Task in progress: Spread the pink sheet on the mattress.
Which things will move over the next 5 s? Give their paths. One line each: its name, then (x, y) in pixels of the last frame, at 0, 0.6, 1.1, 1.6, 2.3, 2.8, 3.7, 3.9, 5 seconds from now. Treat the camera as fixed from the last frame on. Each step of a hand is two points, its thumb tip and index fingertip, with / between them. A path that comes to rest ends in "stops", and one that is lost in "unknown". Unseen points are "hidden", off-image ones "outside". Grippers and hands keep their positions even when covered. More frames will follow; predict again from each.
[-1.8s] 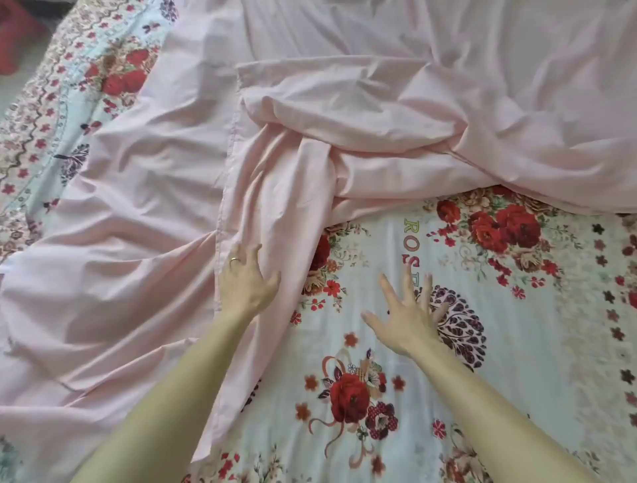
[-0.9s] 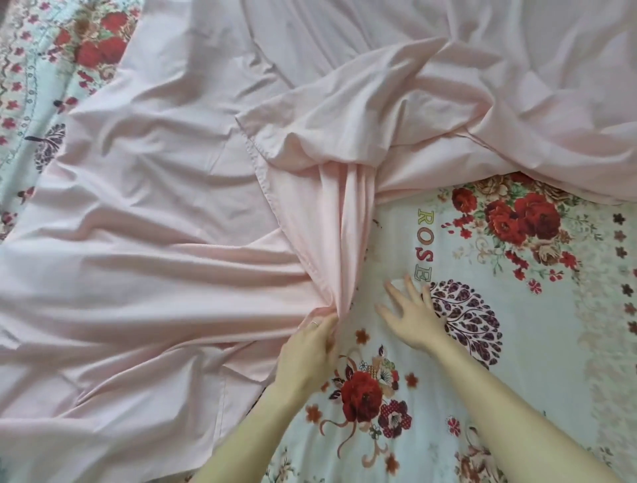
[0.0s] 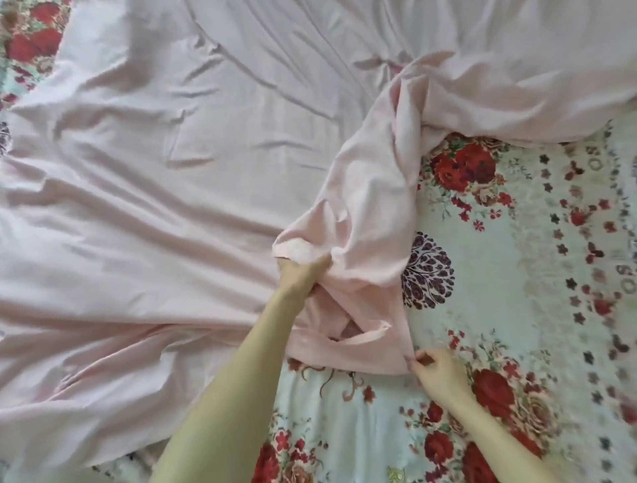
pink sheet: (249, 179) (390, 185) outside outside outside hidden outside outside outside
left hand: (333, 255)/(308, 253) outside outside outside outside outside outside outside outside
right hand: (405, 357)/(414, 371) (599, 430)/(575, 422) outside outside outside outside outside outside outside

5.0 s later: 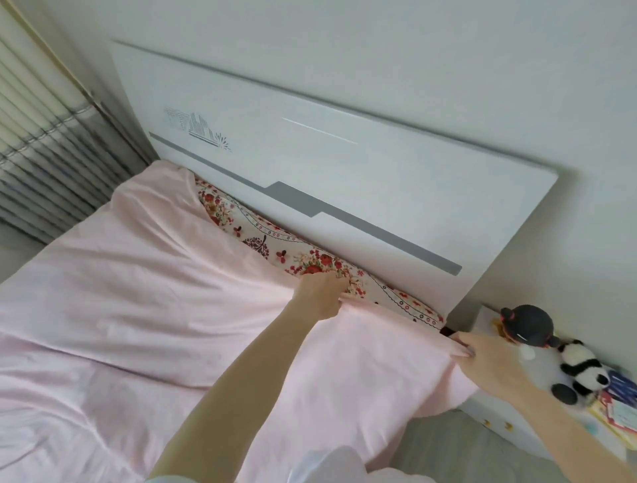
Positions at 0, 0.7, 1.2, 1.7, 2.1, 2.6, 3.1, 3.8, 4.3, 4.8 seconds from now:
pink sheet: (179, 334) (288, 294) (326, 288) (329, 300) (326, 302) (325, 300) (324, 301) (330, 302) (328, 306) (330, 311)
left hand: (336, 294)/(337, 290) (383, 253)/(383, 248) (393, 266)/(389, 268) (396, 292)/(386, 293) (389, 297)/(384, 290) (388, 291)/(390, 288) (382, 289)/(376, 290) (395, 299)/(391, 295) (388, 297)/(385, 289) (394, 312)/(394, 297)
right hand: (456, 357)/(441, 349) (476, 321)/(488, 338) (475, 314)/(473, 322) (459, 322)/(451, 324) (451, 331)/(442, 335) (445, 330)/(437, 335) (445, 330)/(438, 329) (439, 329)/(436, 329) (437, 329)/(433, 333) (444, 324)/(439, 329)

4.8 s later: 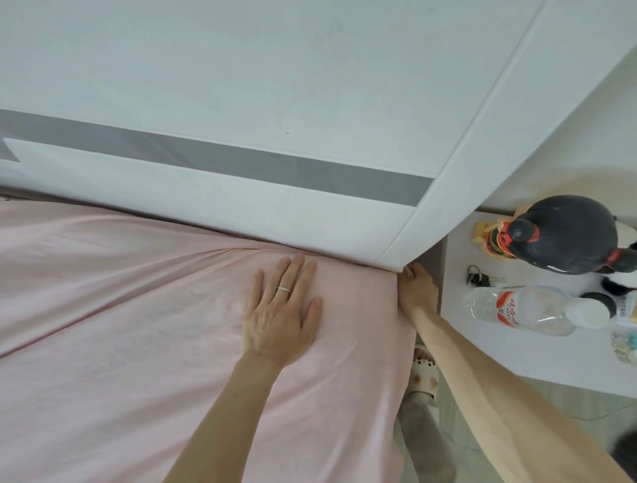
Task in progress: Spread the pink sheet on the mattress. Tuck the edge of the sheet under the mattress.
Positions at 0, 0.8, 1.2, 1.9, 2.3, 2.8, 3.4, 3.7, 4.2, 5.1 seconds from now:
pink sheet: (189, 344) (122, 453) outside outside outside outside outside outside outside outside
left hand: (313, 297)/(305, 263) (323, 472)/(299, 427) outside outside outside outside outside outside outside outside
right hand: (404, 265)/(398, 274) (390, 354)/(391, 346) (376, 472)/outside outside outside outside outside outside outside outside

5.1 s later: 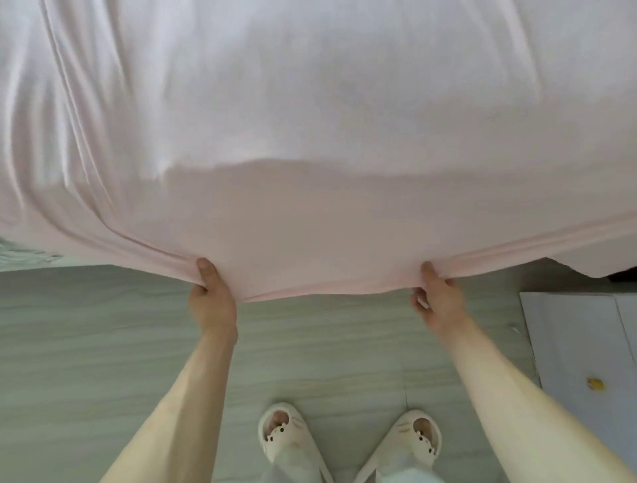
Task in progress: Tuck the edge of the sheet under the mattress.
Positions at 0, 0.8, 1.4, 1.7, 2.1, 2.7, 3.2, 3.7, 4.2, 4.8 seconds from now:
pink sheet: (309, 139) (320, 69) (319, 82) (317, 80) (332, 115) (339, 143) (337, 137) (334, 117) (396, 77) (440, 85)
left hand: (202, 259)/(225, 278) (234, 246)/(256, 241) (229, 275)/(255, 276) (239, 256)/(265, 261) (240, 263)/(264, 269) (246, 270)/(271, 274) (247, 255)/(282, 257) (247, 250)/(267, 244) (288, 239)/(303, 231) (326, 262)/(331, 264)
right hand: (421, 265)/(426, 271) (432, 240)/(430, 231) (445, 257)/(436, 253) (460, 241)/(444, 244) (459, 250)/(444, 254) (462, 259)/(449, 260) (452, 248)/(435, 249) (426, 227)/(417, 214) (504, 229)/(495, 214) (606, 241)/(609, 235)

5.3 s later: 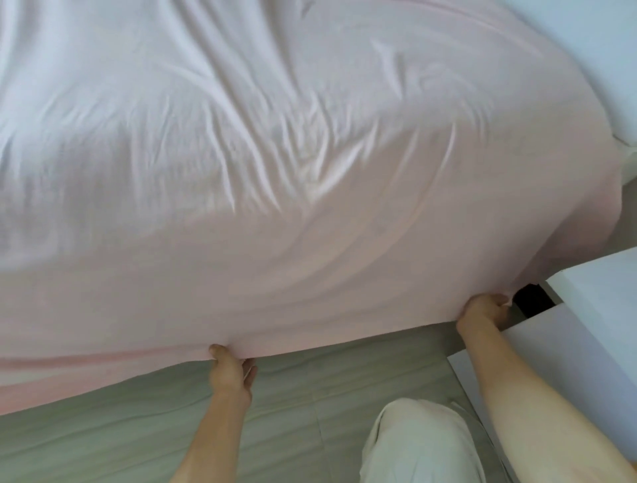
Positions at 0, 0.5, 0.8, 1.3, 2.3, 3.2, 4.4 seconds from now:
pink sheet: (284, 179) (274, 125) (274, 125) (360, 72) (366, 76) (366, 93) outside
left hand: (217, 344)/(233, 344) (410, 337)/(399, 337) (471, 88)/(481, 82) (534, 63)/(540, 46) (581, 41)/(576, 60) (586, 76)/(581, 89) (338, 1)/outside
right hand: (502, 299)/(495, 304) (452, 278)/(476, 273) (546, 125)/(575, 106) (618, 154)/(622, 161) (613, 163)/(597, 171) (612, 195)/(585, 204) outside

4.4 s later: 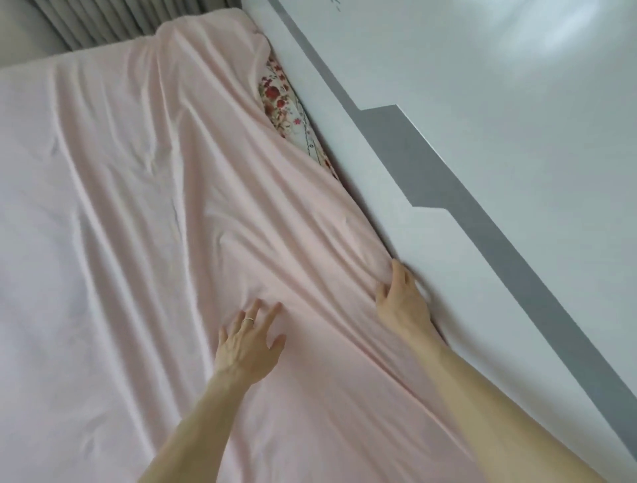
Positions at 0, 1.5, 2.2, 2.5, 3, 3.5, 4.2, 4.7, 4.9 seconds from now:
pink sheet: (169, 259) (238, 206) (259, 234) (272, 266) (289, 299) (256, 269) (203, 309) (185, 331) (197, 328)
left hand: (284, 334)/(278, 300) (344, 192)/(347, 185) (378, 238)/(355, 242) (380, 226)/(346, 232) (368, 224)/(361, 222) (333, 289)/(327, 262) (224, 400)/(223, 363) (199, 408)/(193, 373) (198, 408)/(192, 372)
right hand: (383, 282)/(398, 259) (374, 263)/(388, 252) (388, 292)/(404, 307) (393, 280)/(393, 311) (411, 337)/(433, 334) (402, 324)/(420, 306) (255, 364)/(263, 324) (363, 338)/(387, 311) (229, 430)/(246, 373)

